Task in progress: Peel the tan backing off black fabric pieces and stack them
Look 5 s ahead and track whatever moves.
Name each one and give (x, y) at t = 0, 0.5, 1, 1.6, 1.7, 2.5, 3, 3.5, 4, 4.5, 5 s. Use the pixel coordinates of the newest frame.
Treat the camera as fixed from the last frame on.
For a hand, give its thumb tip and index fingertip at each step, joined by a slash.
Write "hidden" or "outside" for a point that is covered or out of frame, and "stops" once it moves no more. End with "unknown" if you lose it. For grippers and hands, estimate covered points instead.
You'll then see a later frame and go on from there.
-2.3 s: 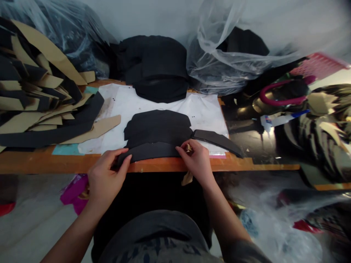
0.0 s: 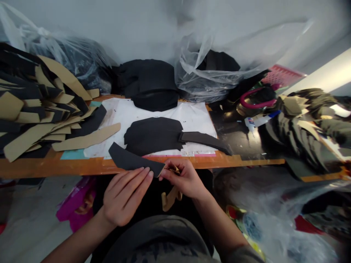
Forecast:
bunch of tan backing paper: (172, 194) (167, 204) (193, 171) (181, 173) (178, 181) (179, 159) (179, 161) (178, 166) (179, 172) (229, 172) (238, 166)
black fabric strip: (134, 161) (160, 175) (148, 167) (153, 161) (152, 158) (154, 141) (154, 143) (154, 145) (153, 149) (206, 140) (205, 133)
black fabric strip: (89, 140) (89, 140) (89, 140) (89, 140) (89, 140) (89, 140) (89, 140) (89, 140) (89, 140) (89, 140) (115, 150)
left hand: (141, 182)/(151, 175) (147, 187)/(164, 181) (117, 170)/(114, 167) (125, 159)/(121, 160) (125, 157)/(120, 159) (130, 152)/(126, 155) (131, 152)/(126, 156) (130, 153)/(117, 157) (127, 162)/(126, 159) unknown
right hand: (159, 174)/(161, 181) (159, 185)/(168, 185) (211, 141)/(209, 150) (170, 192)/(173, 169) (169, 171)/(177, 161) (172, 141)/(173, 129) (174, 141)/(171, 130) (174, 142)/(175, 133) (171, 149)/(170, 144) (225, 143)/(223, 143) (203, 139)/(202, 130)

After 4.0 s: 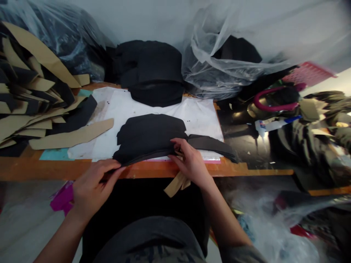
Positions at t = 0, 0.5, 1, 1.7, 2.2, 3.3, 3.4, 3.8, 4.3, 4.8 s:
bunch of tan backing paper: (178, 182) (235, 184) (245, 177) (180, 205) (164, 224) (204, 198) (197, 205) (176, 191) (174, 179) (173, 178)
black fabric strip: (149, 154) (211, 144) (211, 136) (222, 138) stops
black fabric strip: (74, 137) (74, 137) (88, 147) (130, 180) (148, 208) (44, 194) (92, 209) (148, 187) (149, 147) (150, 145)
right hand: (171, 154)/(170, 148) (233, 151)/(231, 150) (208, 142)/(207, 131) (159, 178)/(164, 180) (152, 207)/(159, 200) (206, 154)/(205, 160) (193, 166)/(189, 166) (168, 167)/(172, 169) (175, 148)/(178, 156) (177, 146)/(178, 155)

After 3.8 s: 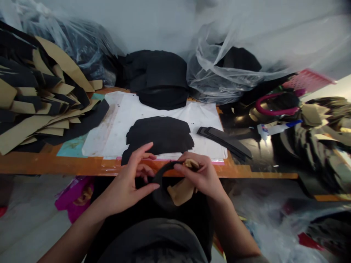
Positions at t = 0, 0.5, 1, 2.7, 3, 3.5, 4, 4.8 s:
bunch of tan backing paper: (183, 187) (180, 178) (179, 177) (245, 180) (247, 175) (186, 199) (172, 221) (220, 184)
black fabric strip: (160, 179) (158, 148) (158, 146) (220, 138) (217, 137) (224, 139) stops
black fabric strip: (82, 127) (82, 127) (82, 127) (87, 124) (95, 112) (153, 163) (166, 181) (142, 173)
left hand: (155, 180)/(151, 146) (139, 156)/(138, 149) (142, 152)/(144, 144) (93, 127)/(86, 116) (94, 123)/(95, 122) (143, 174)/(149, 171) (152, 189)/(171, 185) (121, 163)/(123, 158)
right hand: (175, 165)/(179, 167) (180, 148)/(184, 156) (182, 147)/(184, 155) (245, 146)/(250, 142) (208, 140)/(208, 128) (172, 161)/(172, 169) (158, 197)/(171, 193) (215, 156)/(216, 153)

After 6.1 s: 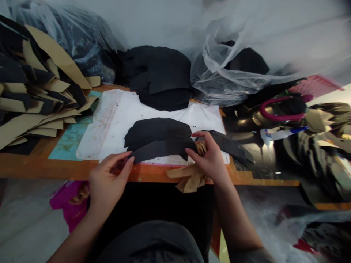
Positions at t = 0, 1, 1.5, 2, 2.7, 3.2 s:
black fabric strip: (162, 148) (162, 149) (165, 160) (168, 155) (165, 152) (163, 149)
left hand: (132, 158)/(130, 153) (133, 165)/(132, 161) (134, 186)/(139, 183) (143, 173)/(143, 170) (139, 160)/(135, 159) (140, 151)/(136, 154)
right hand: (188, 148)/(193, 137) (185, 150)/(183, 142) (187, 153)/(190, 136) (190, 153)/(190, 138) (189, 153)/(192, 136) (186, 149)/(187, 136)

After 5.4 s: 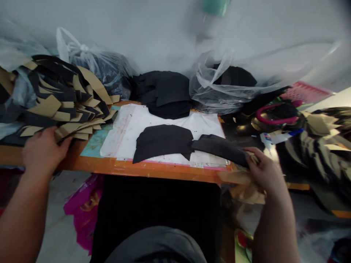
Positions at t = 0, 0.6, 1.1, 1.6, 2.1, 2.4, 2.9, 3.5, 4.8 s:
bunch of tan backing paper: (245, 186) (180, 192) (152, 201) (161, 234) (200, 198) (198, 198) (197, 175) (190, 172) (191, 179)
black fabric strip: (70, 129) (83, 134) (102, 142) (155, 174) (126, 162) (139, 196) (165, 153) (165, 147) (162, 149)
right hand: (246, 157)/(244, 149) (172, 166)/(169, 164) (146, 169)/(147, 170) (159, 191)/(166, 189) (219, 159)/(218, 170) (191, 178)/(191, 171) (192, 151)/(196, 156) (186, 146)/(189, 149) (185, 151)/(187, 146)

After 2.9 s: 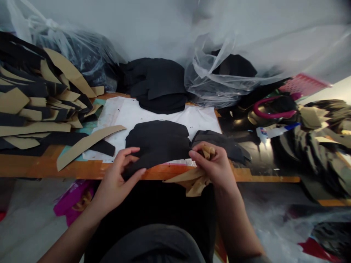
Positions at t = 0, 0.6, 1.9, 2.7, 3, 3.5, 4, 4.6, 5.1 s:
bunch of tan backing paper: (193, 178) (185, 172) (186, 179) (185, 200) (183, 210) (174, 243) (218, 181) (194, 193) (192, 173)
black fabric strip: (158, 154) (158, 147) (155, 147) (222, 147) stops
black fabric strip: (88, 142) (88, 142) (88, 142) (141, 167) (147, 177) (153, 209) (155, 162) (151, 155) (158, 146)
left hand: (144, 168)/(137, 147) (134, 151)/(134, 149) (127, 163)/(124, 153) (137, 182)/(141, 167) (127, 182)/(143, 170) (136, 204)/(154, 202) (123, 170)/(117, 170) (122, 167)/(117, 170) (133, 150)/(129, 156)
right hand: (187, 151)/(192, 156) (181, 144)/(185, 147) (180, 150)/(182, 144) (182, 179)/(176, 173) (176, 189)/(173, 189) (169, 209)/(170, 200) (228, 155)/(230, 158) (179, 164)/(181, 157) (181, 141)/(188, 146)

